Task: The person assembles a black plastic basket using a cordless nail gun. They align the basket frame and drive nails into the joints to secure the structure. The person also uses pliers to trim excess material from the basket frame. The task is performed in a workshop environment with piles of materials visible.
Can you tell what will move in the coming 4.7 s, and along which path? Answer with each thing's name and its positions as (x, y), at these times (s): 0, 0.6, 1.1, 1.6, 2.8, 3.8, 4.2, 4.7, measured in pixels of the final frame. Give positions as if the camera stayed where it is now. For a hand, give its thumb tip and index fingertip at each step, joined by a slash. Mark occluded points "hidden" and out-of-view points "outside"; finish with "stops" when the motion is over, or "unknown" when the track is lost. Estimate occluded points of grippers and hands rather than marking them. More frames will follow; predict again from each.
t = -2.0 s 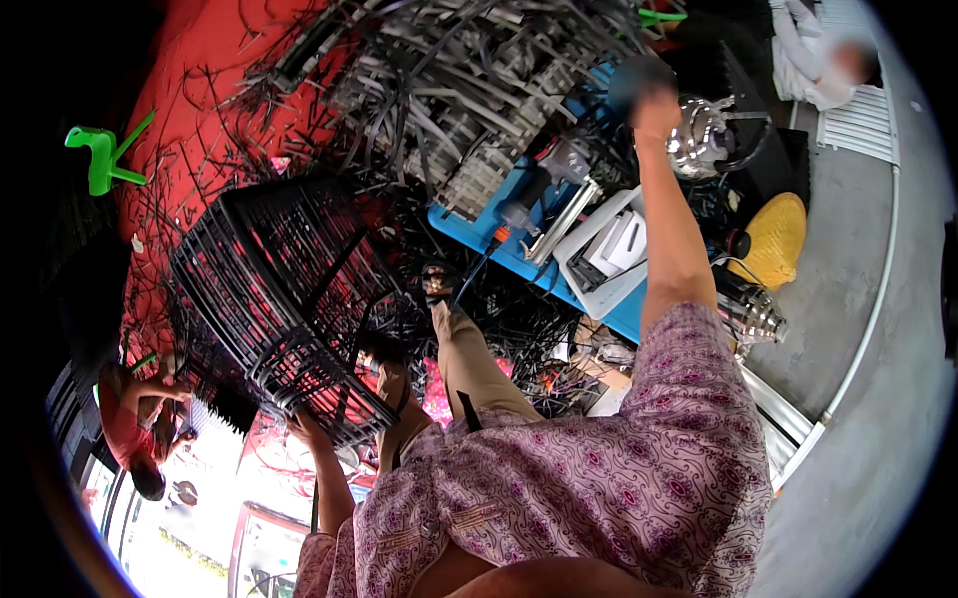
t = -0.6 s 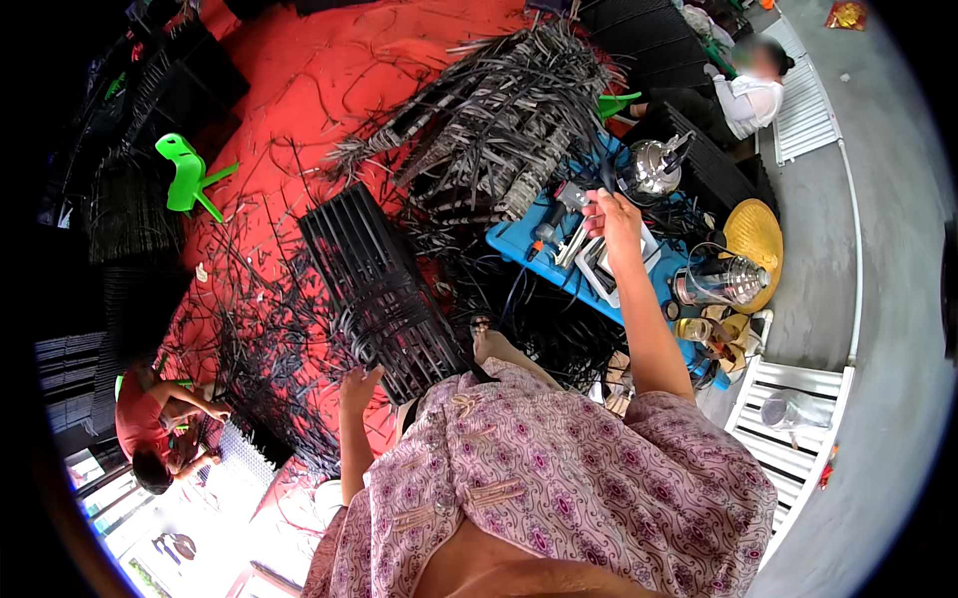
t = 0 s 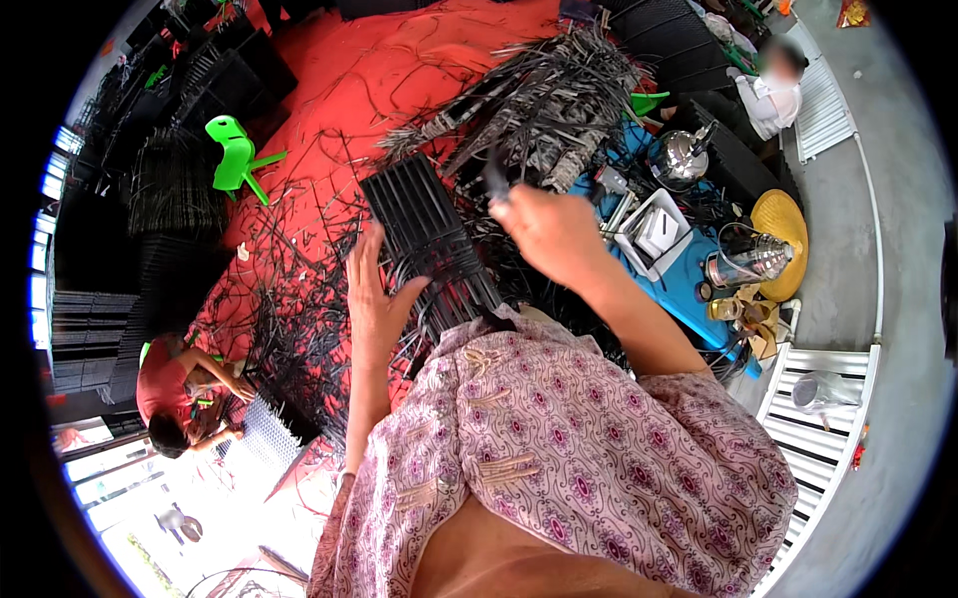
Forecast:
bunch of black plastic strips: (497, 176) (475, 240) (306, 374) (435, 353) (338, 220) (341, 219) (341, 214) (337, 204)
left hand: (420, 282)/(390, 239) (402, 263)/(390, 241) (237, 445)/(222, 447) (418, 394)/(380, 357) (342, 287)/(371, 281) (338, 286)/(371, 284) (339, 282)/(374, 277) (341, 279)/(365, 260)
right hand: (504, 213)/(528, 217) (566, 287)/(573, 279) (461, 296)/(452, 277) (469, 321)/(466, 313) (341, 221)/(342, 198) (367, 132)/(348, 130) (335, 187)/(326, 195) (329, 187)/(325, 199)

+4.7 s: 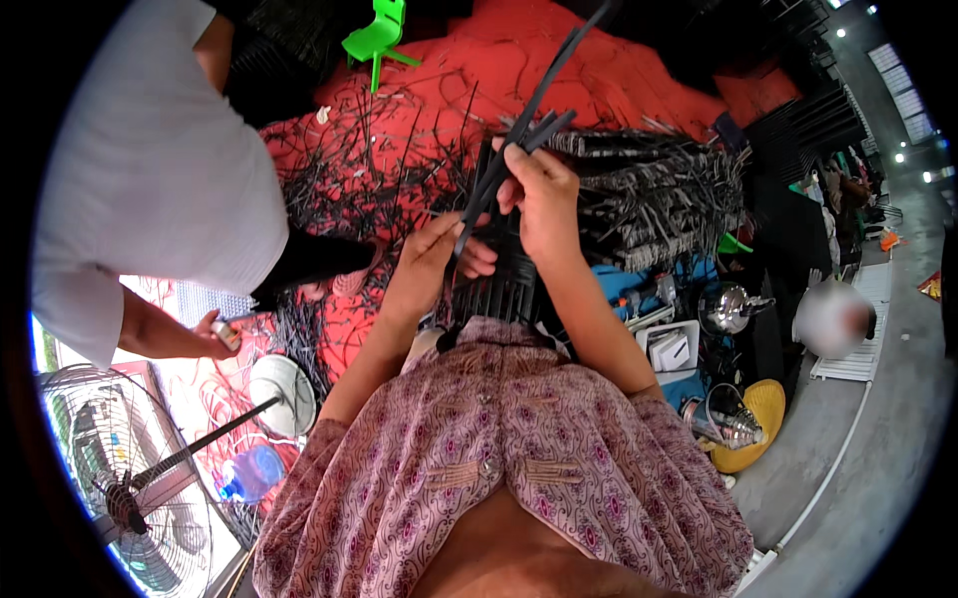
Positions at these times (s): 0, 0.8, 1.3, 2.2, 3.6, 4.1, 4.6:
bunch of black plastic strips: (501, 164) (504, 164) (488, 201) (550, 231) (550, 236) (471, 224) (139, 262)
left hand: (453, 224)/(481, 223) (441, 170)/(457, 149) (448, 134)/(464, 143) (529, 244)/(523, 258) (505, 268)/(506, 284) (417, 266)/(426, 282) (194, 264)/(210, 271)
right hand: (513, 149)/(496, 152) (506, 149)/(501, 165) (508, 164)/(495, 159) (569, 226)/(550, 228) (772, 198)/(774, 208) (886, 73)/(885, 77) unknown

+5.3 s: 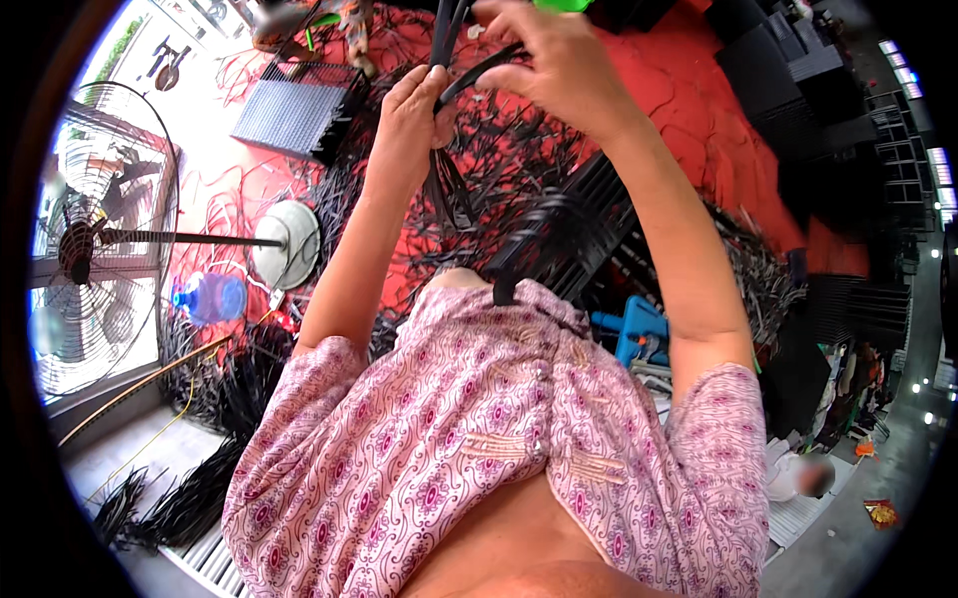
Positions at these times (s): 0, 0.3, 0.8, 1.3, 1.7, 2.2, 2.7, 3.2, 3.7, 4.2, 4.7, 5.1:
bunch of black plastic strips: (446, 82) (453, 118) (556, 141) (585, 114) (563, 116) (537, 141) (504, 111) (481, 112) (475, 124) (457, 111) (456, 125) (515, 98)
left hand: (434, 76)/(451, 85) (448, 119)/(450, 133) (439, 197)/(434, 213) (441, 195)/(436, 210) (440, 197)/(441, 207) (405, 158)/(414, 173) (480, 62)/(496, 73) (461, 78)/(481, 83) (446, 75)/(462, 86) (440, 50)/(457, 63) (453, 52)/(466, 62) (515, 124)/(524, 121)
right hand: (494, 53)/(500, 14) (525, 143)/(486, 170) (653, 81)/(635, 67) (678, 53)/(667, 39) (677, 41)/(674, 29) (554, 81)/(542, 78) (508, 139)/(496, 146) (491, 148)/(482, 160) (488, 150)/(477, 166) (466, 177)/(466, 186) (501, 141)/(485, 149) (490, 161)/(494, 174)

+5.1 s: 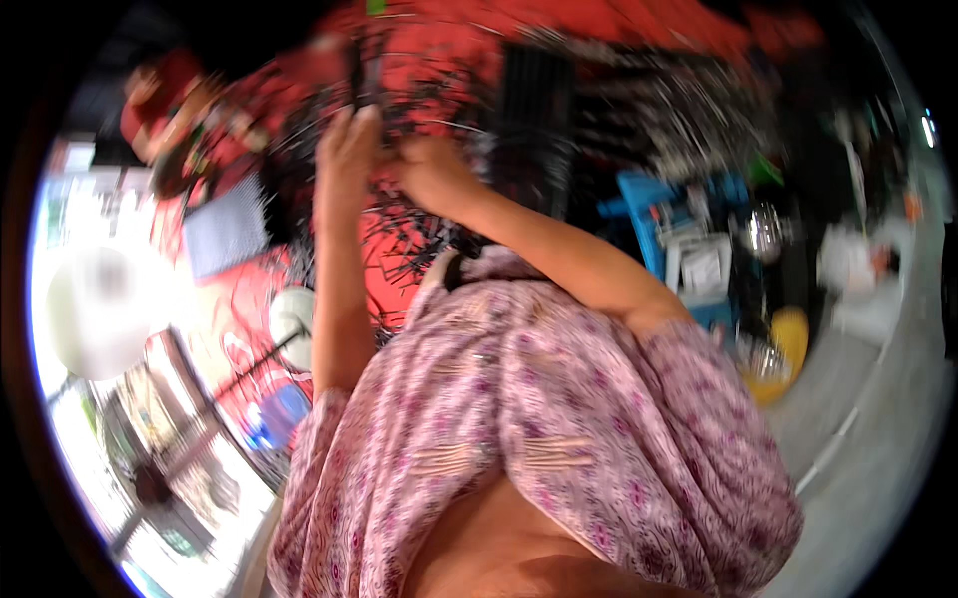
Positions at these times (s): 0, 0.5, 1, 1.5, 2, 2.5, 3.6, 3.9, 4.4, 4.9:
bunch of black plastic strips: (364, 97) (462, 104) (491, 149) (507, 142) (493, 151) (501, 163) (347, 283) (371, 322) (317, 316) (285, 173)
pink-handled pliers: hidden hidden hidden (666, 262) (674, 259) (696, 239) (276, 16) (218, 75) (204, 78) hidden
white plastic tub: (699, 269) (699, 269) (700, 275) (705, 294) (735, 293) stops
left hand: (381, 119)/(390, 109) (453, 124)/(457, 145) (490, 164)/(493, 179) (505, 156)/(509, 170) (493, 162)/(498, 179) (502, 173)/(504, 188) (363, 299)/(380, 304) (376, 336)/(391, 340) (321, 327)/(337, 327) (290, 181)/(314, 178)
right hand: (387, 168)/(402, 172) (578, 189)/(573, 184) (668, 284)/(656, 279) (667, 323)/(664, 318) (664, 255)/(669, 259) (687, 248)/(685, 250) (282, 25)/(282, 22) (219, 80)/(221, 73) (198, 84)/(194, 73) (487, 93)/(486, 90)

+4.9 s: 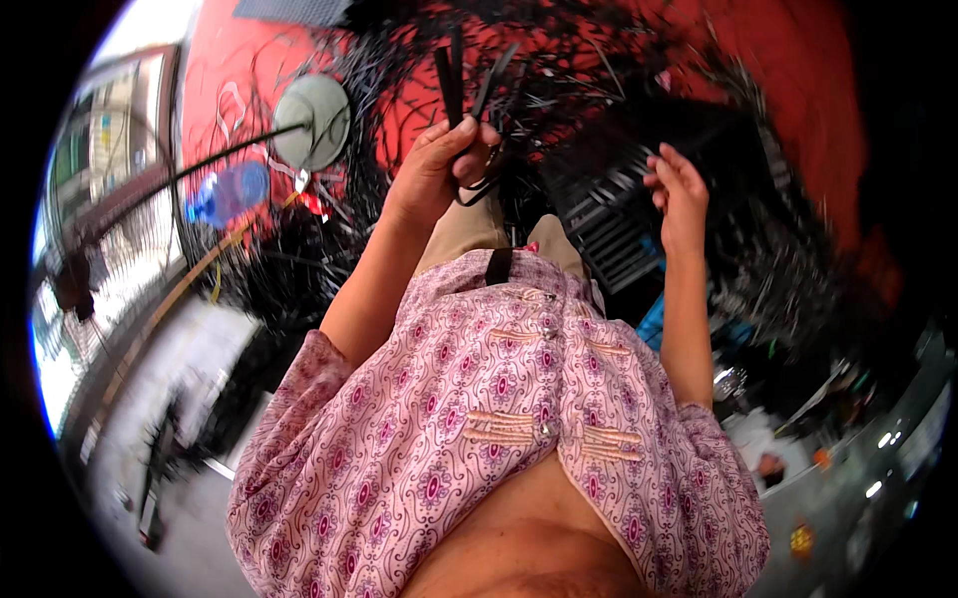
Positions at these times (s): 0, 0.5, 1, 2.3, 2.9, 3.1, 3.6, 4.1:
bunch of black plastic strips: (464, 108) (680, 167) (698, 314) (597, 269) (389, 206) (361, 208) (330, 198) (333, 184)
left hand: (466, 123)/(491, 139) (665, 211)/(657, 226) (682, 318)/(668, 321) (566, 299)/(573, 279) (391, 250)/(395, 265) (376, 239)/(380, 256) (341, 224)/(346, 234) (338, 211)/(342, 223)
right hand: (658, 161)/(658, 148) (674, 340)/(674, 331) (736, 344)/(733, 324) (625, 300)/(626, 285) (409, 51)/(405, 37) (330, 1)/outside unknown

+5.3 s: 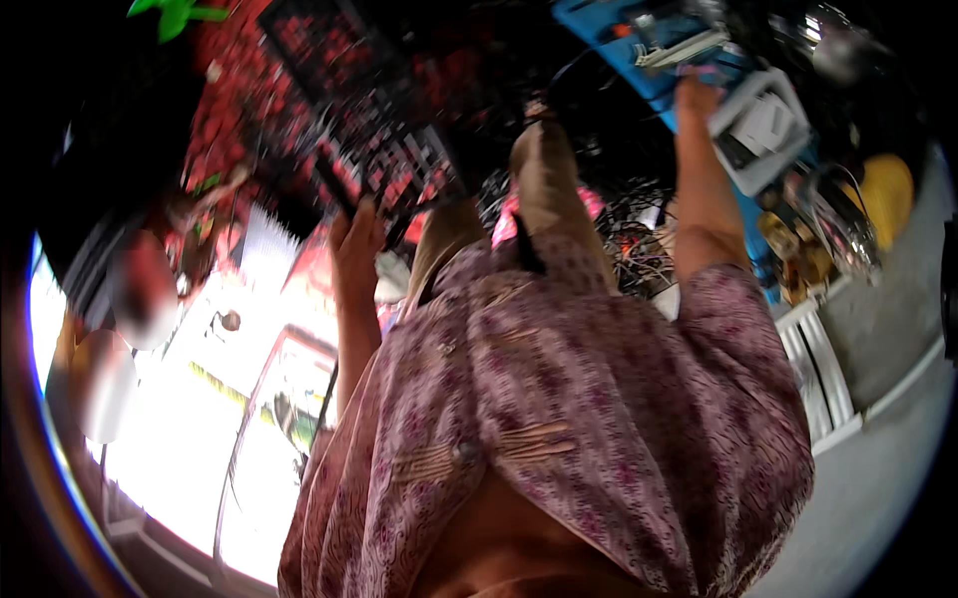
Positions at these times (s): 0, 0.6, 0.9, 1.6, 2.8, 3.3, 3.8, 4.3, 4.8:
black slatted basket frame: (367, 105) (388, 136) (404, 133) (418, 153) (409, 157) (409, 157) (404, 145) (368, 133) (414, 133)
bunch of black plastic strips: (341, 187) (373, 169) (296, 153) (416, 120) (428, 109) (435, 111) (406, 101) (340, 120) (420, 105)
grey and red nail gun: (666, 25) (673, 5) (702, 30) (562, 169) (483, 168) (481, 174) (606, 138) (615, 142) (596, 151)
left hand: (367, 204)/(372, 216) (398, 168)/(386, 179) (328, 163)/(322, 168) (425, 126)/(403, 120) (430, 119)/(414, 114) (437, 120)/(423, 121) (414, 113)/(421, 119) (364, 127)/(370, 123) (437, 124)/(430, 121)
right hand: (687, 77)/(694, 87) (666, 29)/(671, 2) (695, 34)/(705, 16) (546, 214)/(560, 188) (510, 180)/(499, 143) (517, 193)/(502, 146) (603, 176)/(621, 177) (605, 175)/(617, 172) (584, 190)/(608, 193)

